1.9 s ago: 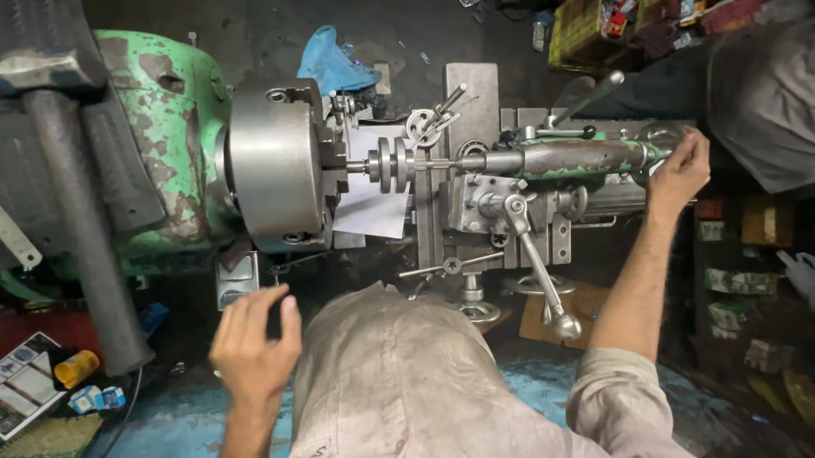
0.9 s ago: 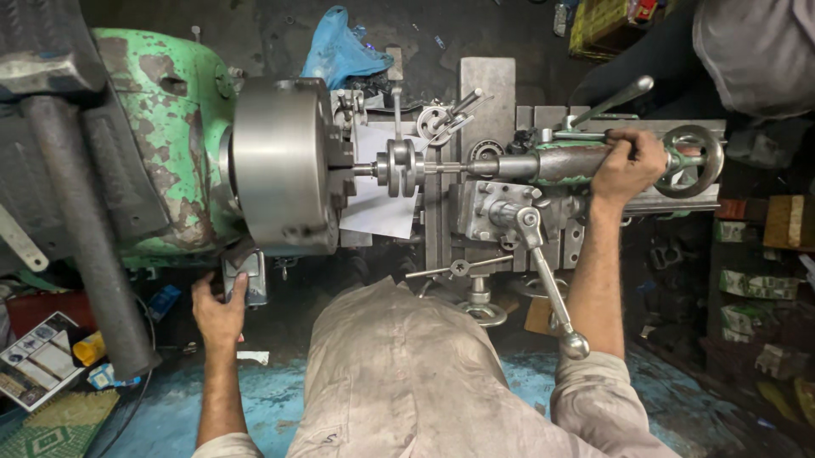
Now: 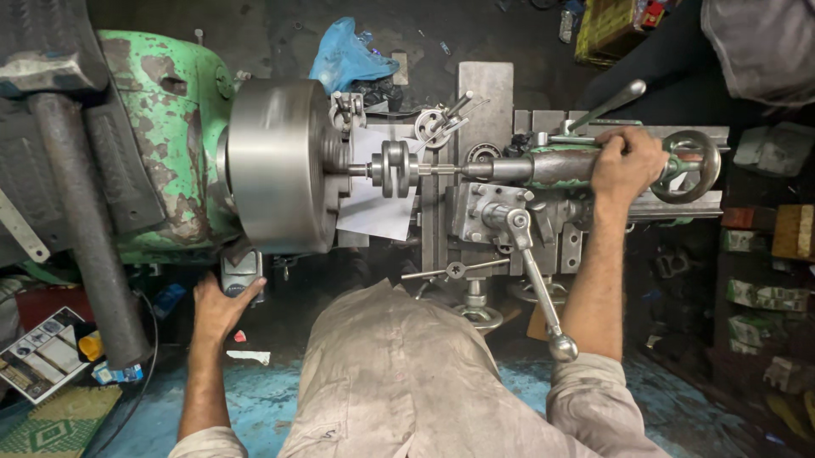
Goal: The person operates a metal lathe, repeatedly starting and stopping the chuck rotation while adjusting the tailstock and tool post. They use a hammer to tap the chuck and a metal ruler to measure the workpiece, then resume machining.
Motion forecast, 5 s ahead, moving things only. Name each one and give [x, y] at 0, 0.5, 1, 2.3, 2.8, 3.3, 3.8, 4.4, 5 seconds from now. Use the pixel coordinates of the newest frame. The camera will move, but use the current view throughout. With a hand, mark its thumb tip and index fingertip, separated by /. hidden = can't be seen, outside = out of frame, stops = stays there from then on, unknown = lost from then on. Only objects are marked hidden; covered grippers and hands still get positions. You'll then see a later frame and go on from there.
white paper sheet: [378, 191] [378, 191] [376, 185] [396, 176] [394, 178] [391, 177] stops
left hand: [266, 280]/[223, 268] [326, 277]/[323, 268] [398, 223]/[407, 226] [407, 213]/[403, 209] [413, 208]/[411, 217] [417, 209]/[419, 217] [419, 211]/[417, 213] [414, 257]/[402, 241] [274, 178]/[236, 143]

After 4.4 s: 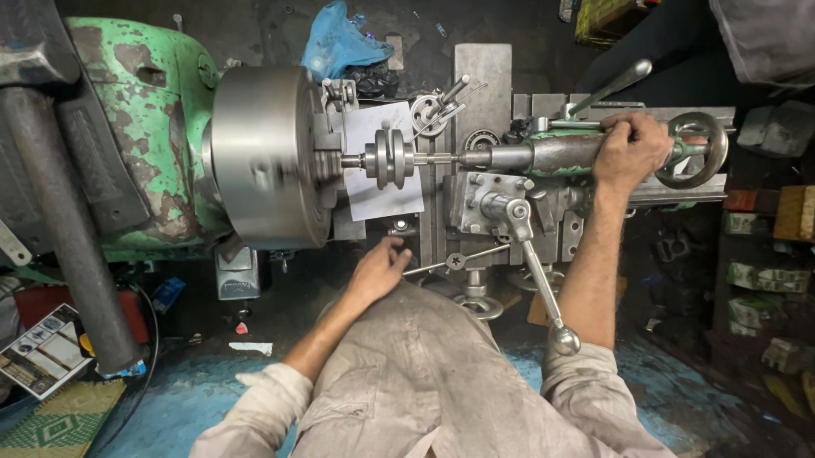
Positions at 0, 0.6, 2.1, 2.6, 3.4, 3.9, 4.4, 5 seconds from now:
left hand: [412, 252]/[399, 235] [261, 179]/[220, 143] [299, 248]/[281, 237] [256, 235]/[222, 206] [274, 236]/[271, 220] [286, 243]/[279, 232] [263, 250]/[238, 228] [222, 135]/[189, 134]

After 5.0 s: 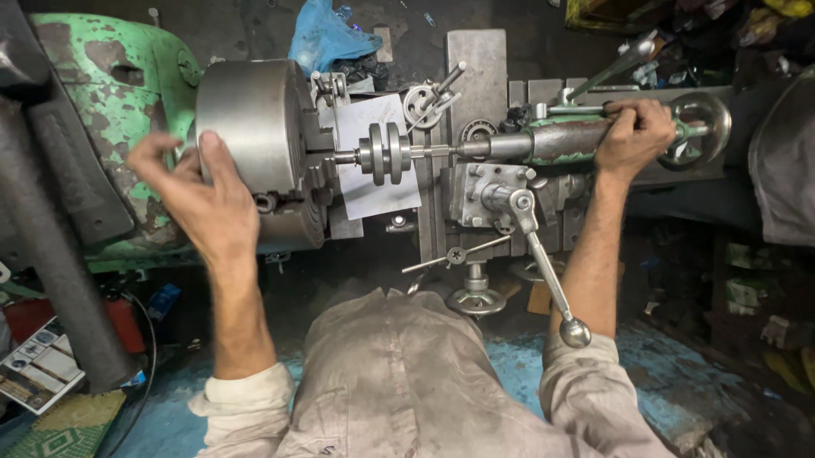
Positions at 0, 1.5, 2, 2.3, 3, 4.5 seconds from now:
round steel lathe chuck: [257, 155] [254, 152] [258, 173] [261, 175] [262, 182] [262, 182]
left hand: [208, 134]/[173, 135] [248, 246]/[220, 227] [222, 208]/[244, 227] [242, 261]/[233, 249] [383, 203]/[397, 208] [152, 308]/[114, 291]
right hand: [629, 111]/[612, 109] [630, 110]/[611, 106] [630, 113]/[614, 111] [626, 115]/[611, 115] [628, 114]/[611, 116] [386, 430]/[368, 420]

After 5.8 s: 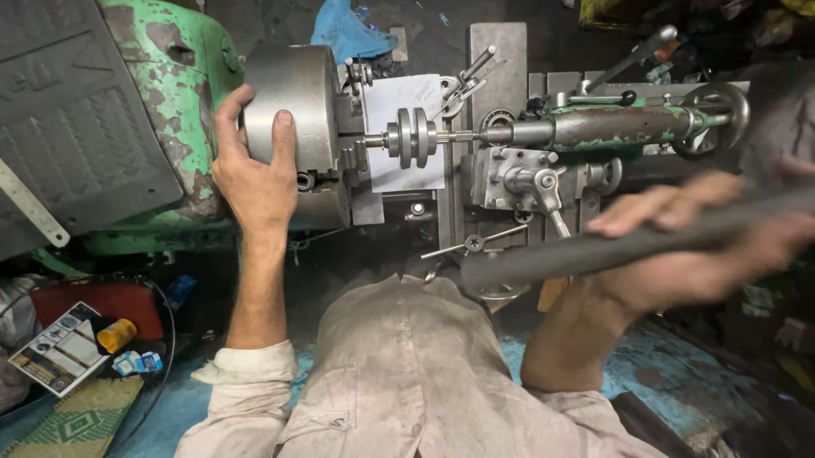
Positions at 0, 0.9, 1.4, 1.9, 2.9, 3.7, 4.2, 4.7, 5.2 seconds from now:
steel hammer: [688, 232] [361, 163] [73, 185] stops
left hand: [287, 115]/[246, 88] [392, 281]/[367, 248] [151, 247]/[45, 206] [161, 287]/[162, 292] [256, 255]/[226, 253] [267, 259]/[224, 256] [282, 267]/[245, 254] [286, 258]/[235, 253] [287, 258]/[237, 254]
right hand: [777, 225]/[696, 185] [478, 249]/[485, 199] [740, 145]/[762, 132] [759, 91]/[748, 88] [555, 88]/[553, 78] [552, 93]/[546, 85] [553, 92]/[546, 87] [640, 94]/[641, 78] [755, 109]/[749, 101]

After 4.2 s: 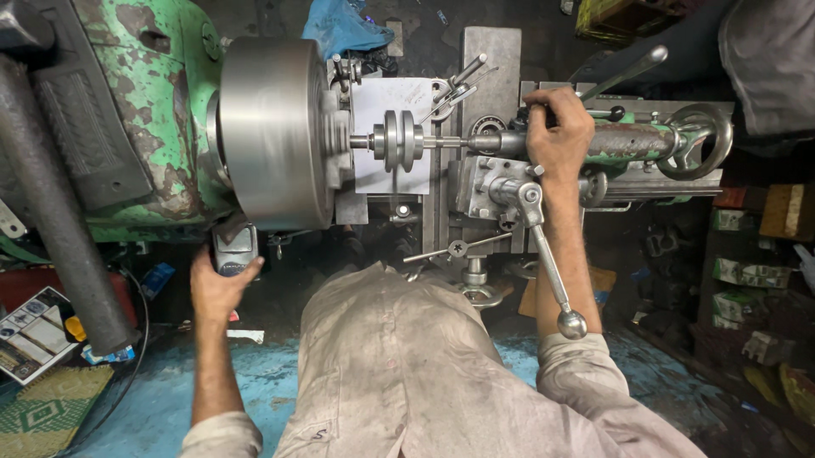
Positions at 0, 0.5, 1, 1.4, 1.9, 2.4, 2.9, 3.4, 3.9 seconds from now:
left hand: [260, 261]/[222, 246] [264, 253]/[212, 245] [266, 252]/[214, 246] [266, 252]/[212, 243] [266, 252]/[209, 240] [266, 252]/[210, 241] [265, 251]/[210, 241] [267, 251]/[212, 242] [245, 173]/[234, 135]
right hand: [538, 104]/[532, 98] [623, 111]/[624, 95] [731, 133]/[726, 125] [734, 128]/[720, 119] [566, 237]/[560, 245] [558, 247]/[550, 252] [573, 254]/[565, 255] [610, 229]/[614, 216] [609, 105]/[602, 90]

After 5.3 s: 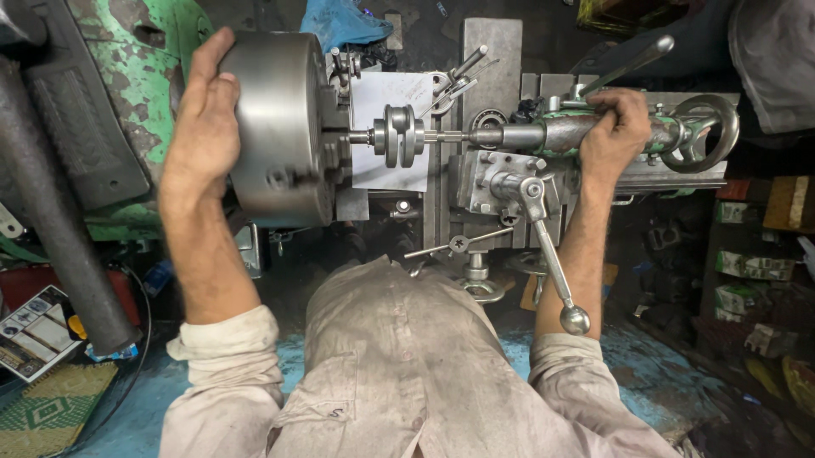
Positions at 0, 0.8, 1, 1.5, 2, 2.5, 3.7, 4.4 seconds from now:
left hand: [226, 81]/[228, 30] [268, 217]/[225, 187] [233, 133]/[201, 99] [234, 150]/[214, 150] [275, 221]/[271, 234] [264, 236]/[226, 234] [278, 217]/[258, 223] [262, 213]/[229, 195]

